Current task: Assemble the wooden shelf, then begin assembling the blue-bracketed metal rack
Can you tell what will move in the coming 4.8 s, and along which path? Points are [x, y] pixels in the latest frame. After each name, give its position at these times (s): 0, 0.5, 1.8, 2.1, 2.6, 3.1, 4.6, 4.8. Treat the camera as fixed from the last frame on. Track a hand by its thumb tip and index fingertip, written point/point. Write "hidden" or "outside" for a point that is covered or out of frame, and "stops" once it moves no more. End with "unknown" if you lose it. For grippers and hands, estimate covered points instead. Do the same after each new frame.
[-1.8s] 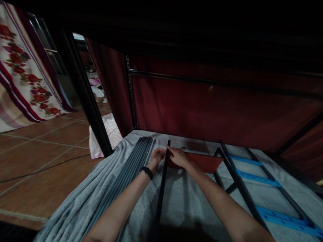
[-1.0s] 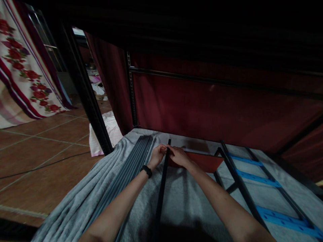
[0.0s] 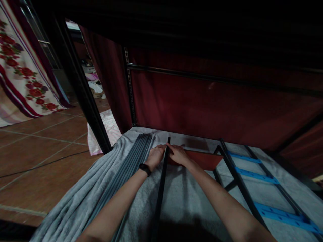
left hand: [164, 152]/[168, 148] [168, 147]/[166, 149] [167, 146]/[164, 148] [167, 147]/[165, 147] [167, 147]/[165, 147] [167, 146]/[165, 148] [168, 145]/[165, 148] [169, 145]/[169, 148]

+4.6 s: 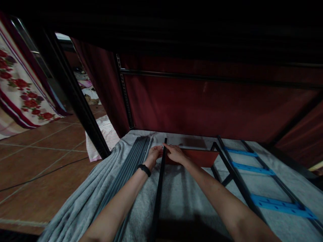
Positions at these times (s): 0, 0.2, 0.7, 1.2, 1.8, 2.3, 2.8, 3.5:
two-tier wooden shelf with black metal frame: [193, 158] [193, 158] [191, 157] [194, 158] [220, 169] [229, 149] [224, 167] [230, 170]
left hand: [164, 146]/[163, 149] [166, 145]/[166, 149] [169, 144]/[167, 148] [170, 144]/[168, 145] [175, 125]/[174, 131] [172, 146]/[174, 140] [164, 172]/[167, 162] [161, 179]/[167, 163]
right hand: [169, 153]/[163, 145] [170, 152]/[163, 143] [217, 151]/[215, 148] [224, 157]/[227, 155] [275, 150]/[277, 140] [296, 175]/[305, 162] [296, 196]/[298, 178] outside/[308, 183]

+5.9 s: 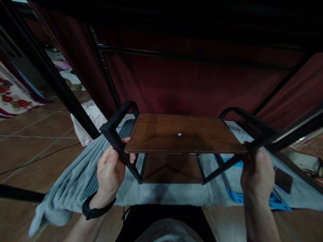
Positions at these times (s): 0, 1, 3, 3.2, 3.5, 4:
left hand: [113, 150]/[125, 142] [118, 149]/[121, 146] [112, 152]/[116, 146] [113, 149]/[116, 148] [114, 148]/[117, 146] [110, 149]/[112, 149]

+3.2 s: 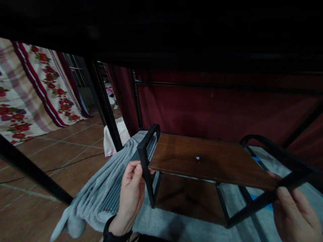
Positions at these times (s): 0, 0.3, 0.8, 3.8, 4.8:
left hand: [142, 165]/[143, 164] [142, 164]/[143, 162] [140, 165]/[139, 164] [157, 134]/[154, 135] [157, 134]/[155, 136]
right hand: [276, 189]/[271, 177] [275, 188]/[271, 176] [274, 189]/[270, 176] [274, 184]/[264, 171] [277, 184]/[266, 169]

